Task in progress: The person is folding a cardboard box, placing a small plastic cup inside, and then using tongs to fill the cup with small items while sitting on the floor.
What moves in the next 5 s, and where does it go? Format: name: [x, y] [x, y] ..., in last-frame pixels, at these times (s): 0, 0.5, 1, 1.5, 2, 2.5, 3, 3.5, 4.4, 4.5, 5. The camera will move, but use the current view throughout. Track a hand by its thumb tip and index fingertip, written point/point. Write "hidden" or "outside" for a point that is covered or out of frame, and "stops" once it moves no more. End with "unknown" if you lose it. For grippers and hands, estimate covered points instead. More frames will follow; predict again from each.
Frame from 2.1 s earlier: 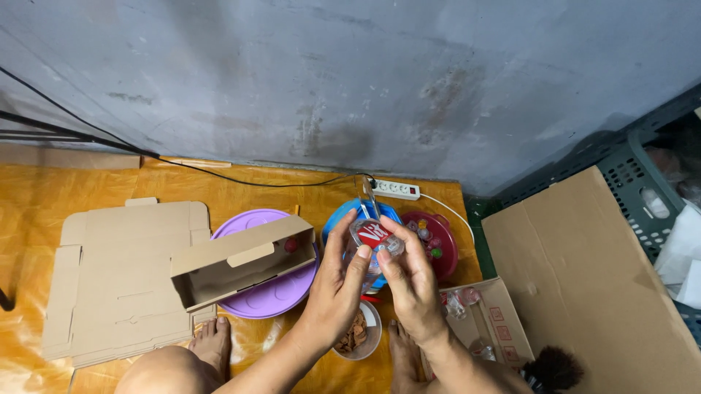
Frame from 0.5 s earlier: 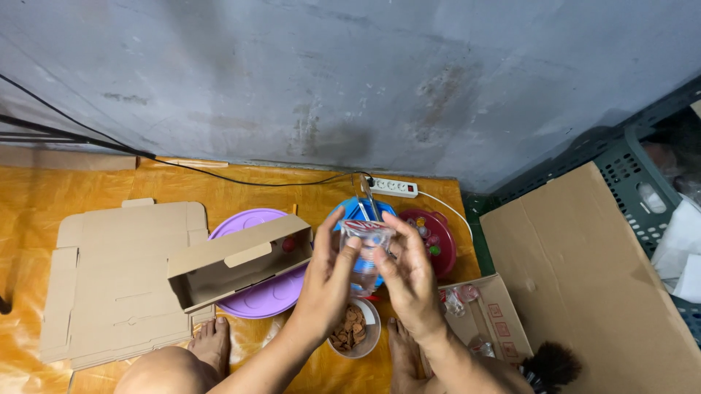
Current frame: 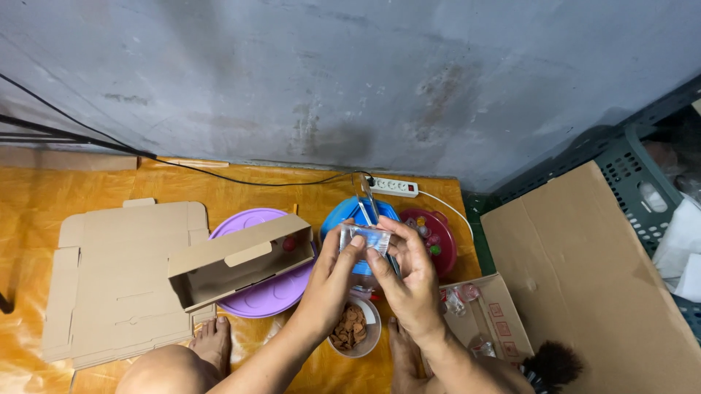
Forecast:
clear plastic water cup with red Vit lid: [363, 257] [361, 256] [360, 259] [364, 253] [372, 245] [372, 245] [374, 246] [377, 240] [368, 244] [365, 246] [364, 257]
left hand: [355, 244]/[363, 225] [357, 244]/[348, 213] [341, 240]/[356, 233] [354, 246]/[347, 210] [362, 258]/[356, 209] [362, 262]/[349, 206] [368, 263]/[357, 209] [364, 257]/[349, 214] [359, 250]/[359, 217] [357, 249]/[361, 219] [359, 245]/[353, 226]
right hand: [370, 259]/[382, 221] [378, 254]/[379, 221] [375, 258]/[377, 218] [370, 258]/[384, 216] [400, 252]/[383, 212] [398, 255]/[386, 213] [404, 255]/[389, 211] [391, 260]/[399, 211] [363, 268]/[385, 225] [367, 267]/[385, 226] [383, 251]/[384, 222]

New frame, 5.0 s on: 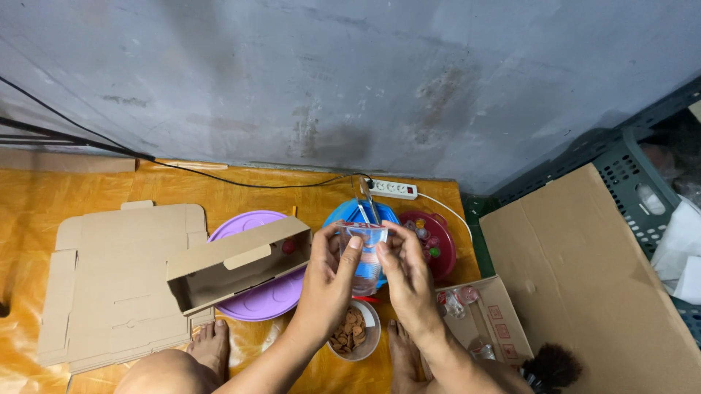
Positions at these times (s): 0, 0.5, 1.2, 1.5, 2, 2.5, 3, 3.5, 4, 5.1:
left hand: [357, 246]/[351, 227] [361, 256]/[348, 218] [356, 243]/[341, 252] [355, 245]/[342, 250] [348, 238]/[340, 246] [349, 237]/[346, 216] [356, 239]/[347, 214] [358, 244]/[346, 213] [358, 245]/[345, 212] [359, 242]/[353, 212]
right hand: [381, 252]/[382, 223] [398, 240]/[368, 221] [386, 248]/[371, 228] [384, 247]/[372, 220] [365, 259]/[361, 231] [364, 259]/[362, 236] [369, 258]/[364, 233] [381, 251]/[371, 230] [381, 253]/[376, 226] [378, 252]/[379, 232]

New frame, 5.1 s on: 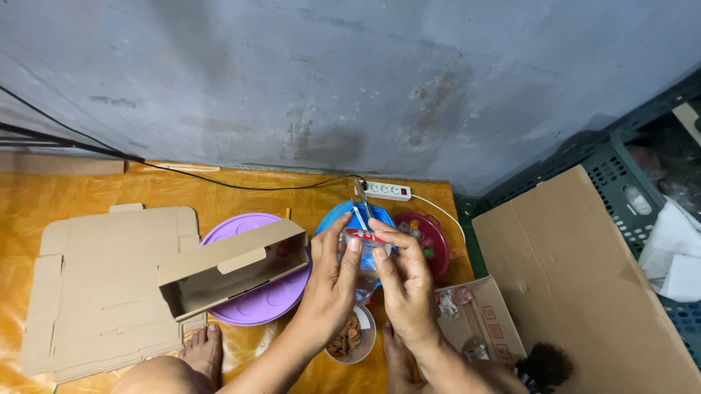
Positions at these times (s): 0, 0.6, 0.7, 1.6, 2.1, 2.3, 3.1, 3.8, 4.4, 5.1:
left hand: [357, 247]/[351, 217] [365, 250]/[366, 236] [363, 247]/[364, 239] [363, 252]/[366, 237] [361, 251]/[364, 244] [360, 251]/[361, 249] [360, 253]/[356, 229] [357, 250]/[357, 248] [363, 254]/[353, 222] [365, 256]/[356, 226]

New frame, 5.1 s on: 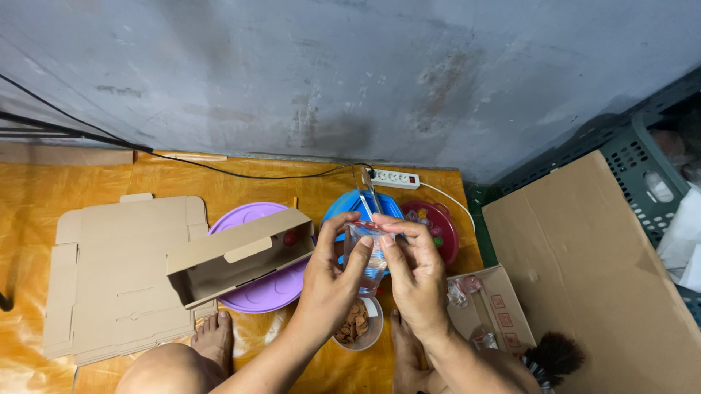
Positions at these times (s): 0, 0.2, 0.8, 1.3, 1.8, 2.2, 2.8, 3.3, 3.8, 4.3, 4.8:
left hand: [368, 246]/[359, 215] [371, 247]/[341, 209] [380, 258]/[354, 217] [389, 274]/[362, 217] [393, 276]/[361, 219] [386, 257]/[351, 214] [368, 239]/[348, 206] [367, 239]/[363, 225] [362, 241]/[363, 222] stops
right hand: [383, 243]/[385, 230] [387, 242]/[389, 230] [381, 247]/[371, 224] [379, 247]/[375, 232] [379, 246]/[377, 235] [401, 242]/[385, 207] [386, 241]/[382, 220] [388, 240]/[383, 224] [386, 241]/[384, 228] [385, 242]/[382, 229] [382, 244]/[379, 223]

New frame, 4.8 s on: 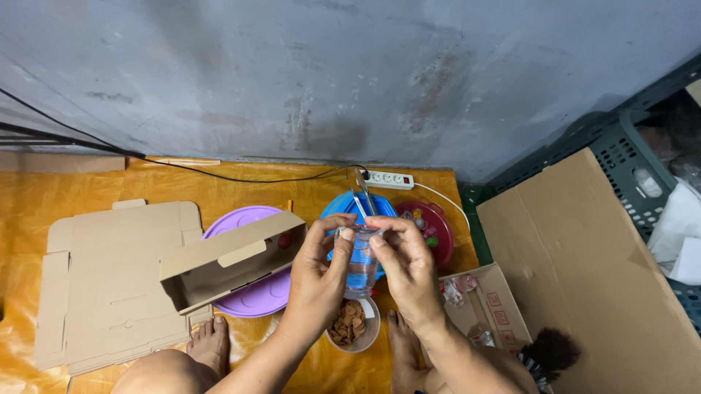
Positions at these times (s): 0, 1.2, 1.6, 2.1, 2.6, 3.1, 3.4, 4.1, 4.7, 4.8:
left hand: [352, 238]/[354, 226] [359, 241]/[361, 229] [351, 236]/[350, 213] [354, 241]/[352, 229] [353, 240]/[354, 229] [352, 239]/[354, 232] [363, 247]/[357, 219] [360, 244]/[358, 232] [355, 239]/[357, 236] [355, 238]/[358, 235]

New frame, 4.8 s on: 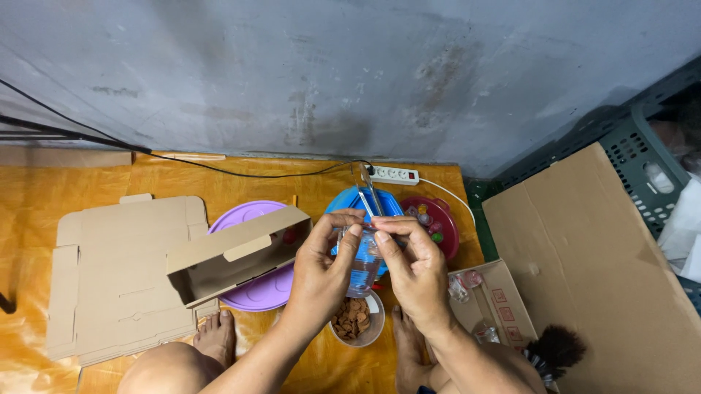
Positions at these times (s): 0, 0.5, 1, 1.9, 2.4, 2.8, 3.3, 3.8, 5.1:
clear plastic water cup with red Vit lid: [361, 259] [356, 238] [363, 241] [363, 255] [353, 286] [332, 303] [297, 268] [275, 246] [285, 243]
left hand: [359, 233]/[362, 231] [341, 221]/[344, 209] [353, 225]/[343, 198] [355, 235]/[348, 218] [334, 274]/[337, 255] [319, 286]/[319, 298] [280, 259]/[272, 272] [264, 246]/[246, 262] [271, 242]/[264, 240]
right hand: [380, 240]/[377, 228] [356, 254]/[379, 203] [363, 252]/[390, 199] [381, 234]/[381, 215] [350, 264]/[348, 244] [326, 278]/[320, 277] [315, 254]/[314, 250] [316, 245]/[321, 244] [300, 242]/[309, 238]

